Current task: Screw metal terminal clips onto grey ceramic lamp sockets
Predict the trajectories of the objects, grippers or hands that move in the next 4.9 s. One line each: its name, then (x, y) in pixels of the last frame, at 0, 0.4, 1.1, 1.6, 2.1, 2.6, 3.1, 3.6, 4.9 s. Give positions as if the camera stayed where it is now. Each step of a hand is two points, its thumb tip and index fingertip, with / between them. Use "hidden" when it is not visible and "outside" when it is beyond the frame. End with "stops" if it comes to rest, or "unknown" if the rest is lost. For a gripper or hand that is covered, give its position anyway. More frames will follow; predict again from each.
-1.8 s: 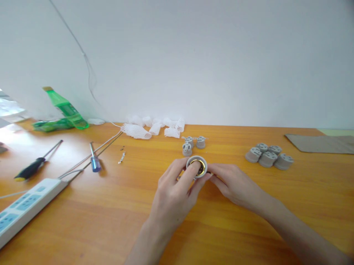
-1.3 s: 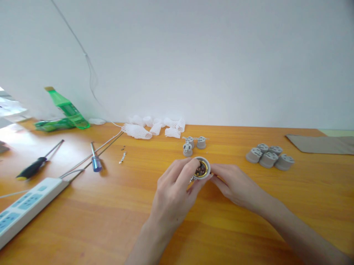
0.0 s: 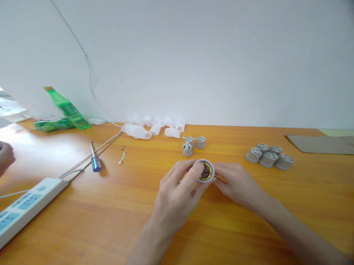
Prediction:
grey ceramic lamp socket: (205, 171) (201, 169) (200, 169) (201, 169) (202, 170) (187, 160) (179, 158) (185, 161) (184, 161)
small black-handled screwdriver: (217, 176) (215, 175) (215, 174) (215, 174) (215, 175) (207, 168) (214, 161) stops
left hand: (206, 177)/(208, 171) (207, 177)/(207, 173) (206, 177)/(206, 173) (206, 176)/(207, 169) (206, 177)/(206, 172) (198, 170)/(193, 161) (184, 155)/(183, 155) (189, 157)/(189, 158) (187, 157)/(188, 157)
right hand: (210, 177)/(200, 174) (209, 178)/(200, 175) (208, 177)/(199, 173) (209, 178)/(198, 173) (209, 177)/(198, 173) (208, 171)/(196, 165) (216, 162)/(206, 154) (219, 162)/(210, 155) (222, 165)/(208, 158)

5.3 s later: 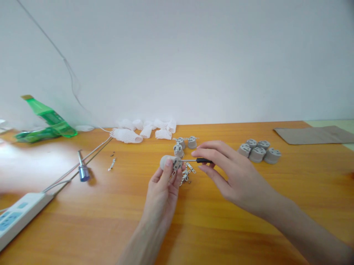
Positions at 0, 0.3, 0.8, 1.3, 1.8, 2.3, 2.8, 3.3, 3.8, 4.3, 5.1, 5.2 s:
grey ceramic lamp socket: (171, 164) (174, 165) (171, 164) (172, 164) (173, 165) (170, 164) (168, 162) (192, 176) (192, 175) (193, 176) (192, 176) (190, 174)
small black-handled screwdriver: (201, 160) (201, 163) (202, 163) (203, 162) (202, 165) (202, 163) (203, 162) (207, 173) (206, 173) (207, 173) (207, 172) (206, 171)
left hand: (174, 160)/(175, 161) (178, 161)/(180, 161) (176, 161)/(176, 160) (177, 161)/(177, 160) (178, 161)/(178, 160) (176, 160)/(177, 160) (179, 162)/(177, 162) (197, 182)/(195, 171) (197, 182)/(194, 172) (197, 184)/(196, 171) (192, 180)/(193, 172) (194, 180)/(191, 170)
right hand: (207, 166)/(193, 160) (206, 167)/(197, 160) (205, 170)/(194, 164) (207, 166)/(197, 162) (206, 165)/(199, 160) (203, 168)/(196, 161) (204, 166)/(198, 166) (202, 177)/(194, 174) (202, 176)/(194, 176) (202, 175)/(193, 174) stops

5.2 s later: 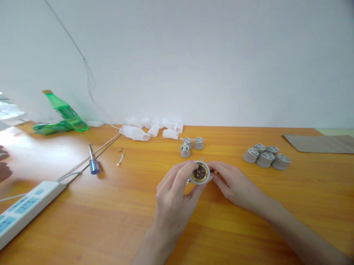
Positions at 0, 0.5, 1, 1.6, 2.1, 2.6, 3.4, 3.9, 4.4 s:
grey ceramic lamp socket: (200, 172) (179, 159) (187, 164) (182, 161) (181, 160) (182, 161) (181, 161) (197, 170) (204, 172)
small black-handled screwdriver: (213, 171) (221, 158) (218, 165) (220, 166) (219, 162) (223, 162) (219, 160) (215, 169) hidden
left hand: (203, 178)/(202, 168) (177, 156)/(181, 157) (183, 162)/(187, 160) (190, 161)/(188, 159) (189, 159)/(187, 157) (191, 160)/(188, 159) (189, 159)/(187, 159) (205, 178)/(205, 173) (208, 180)/(206, 170)
right hand: (210, 175)/(201, 172) (218, 163)/(211, 158) (216, 168)/(207, 164) (214, 167)/(207, 172) (218, 154)/(216, 156) (220, 159)/(220, 144) (215, 164)/(213, 160) (211, 173)/(204, 170) (210, 175)/(203, 174)

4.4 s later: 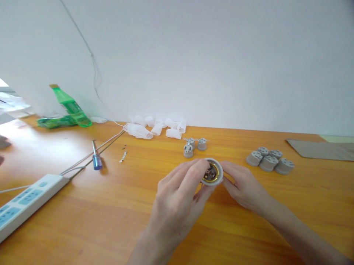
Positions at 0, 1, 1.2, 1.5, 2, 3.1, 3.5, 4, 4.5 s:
grey ceramic lamp socket: (211, 172) (216, 175) (215, 175) (194, 161) (189, 161) (187, 160) (186, 160) (186, 161) (194, 166)
small black-handled screwdriver: hidden hidden hidden (218, 169) (224, 164) stops
left hand: (214, 179)/(214, 169) (217, 184)/(221, 176) (218, 183)/(223, 178) (207, 170)/(203, 165) (192, 156)/(193, 158) (187, 157)/(190, 157) (184, 159)/(188, 157) (185, 160)/(189, 158) (187, 162)/(192, 160)
right hand: (214, 175)/(207, 173) (214, 175)/(208, 175) (214, 177)/(208, 176) (216, 173)/(205, 166) (221, 166)/(216, 163) (223, 166)/(214, 165) (225, 167)/(215, 165) (224, 166)/(215, 164) (221, 166)/(212, 164)

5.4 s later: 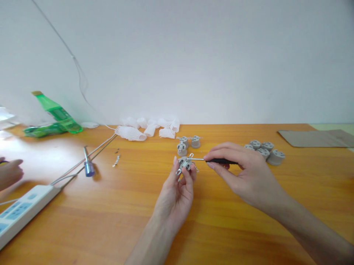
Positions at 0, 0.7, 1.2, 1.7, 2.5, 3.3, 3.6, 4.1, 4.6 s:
grey ceramic lamp socket: (185, 165) (185, 165) (174, 160) (189, 165) (193, 168) (197, 172) stops
small black-handled screwdriver: (215, 160) (216, 161) (212, 164) (209, 169) (211, 171) hidden hidden hidden hidden
left hand: (177, 162)/(183, 159) (176, 162)/(183, 159) (181, 158)/(179, 157) (200, 177)/(191, 167) (201, 176)/(199, 173) (205, 180)/(201, 178) (204, 182)/(201, 175) stops
right hand: (213, 164)/(204, 163) (214, 163)/(207, 166) (209, 169)/(199, 166) (207, 174)/(198, 171) (206, 176)/(198, 173) (205, 180)/(194, 179) (202, 182)/(192, 181) stops

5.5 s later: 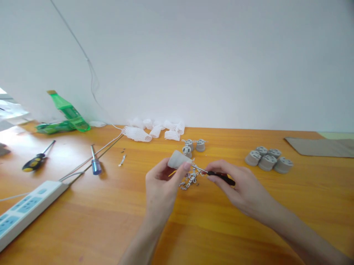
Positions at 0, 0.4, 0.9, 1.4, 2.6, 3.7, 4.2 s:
grey ceramic lamp socket: (180, 162) (183, 164) (182, 164) (183, 165) (183, 166) (185, 166) (187, 165)
small black-handled screwdriver: (214, 174) (218, 169) (216, 166) (212, 167) (213, 166) (217, 166) (221, 164)
left hand: (190, 163)/(188, 166) (187, 159)/(187, 161) (188, 161)/(186, 161) (184, 159)/(186, 161) (187, 160)/(187, 162) (190, 161)/(190, 162) (191, 162)/(191, 161)
right hand: (210, 177)/(204, 175) (222, 174)/(209, 166) (221, 170)/(209, 162) (217, 170)/(211, 166) (218, 172)/(207, 165) (220, 169)/(210, 164) (224, 168)/(215, 164)

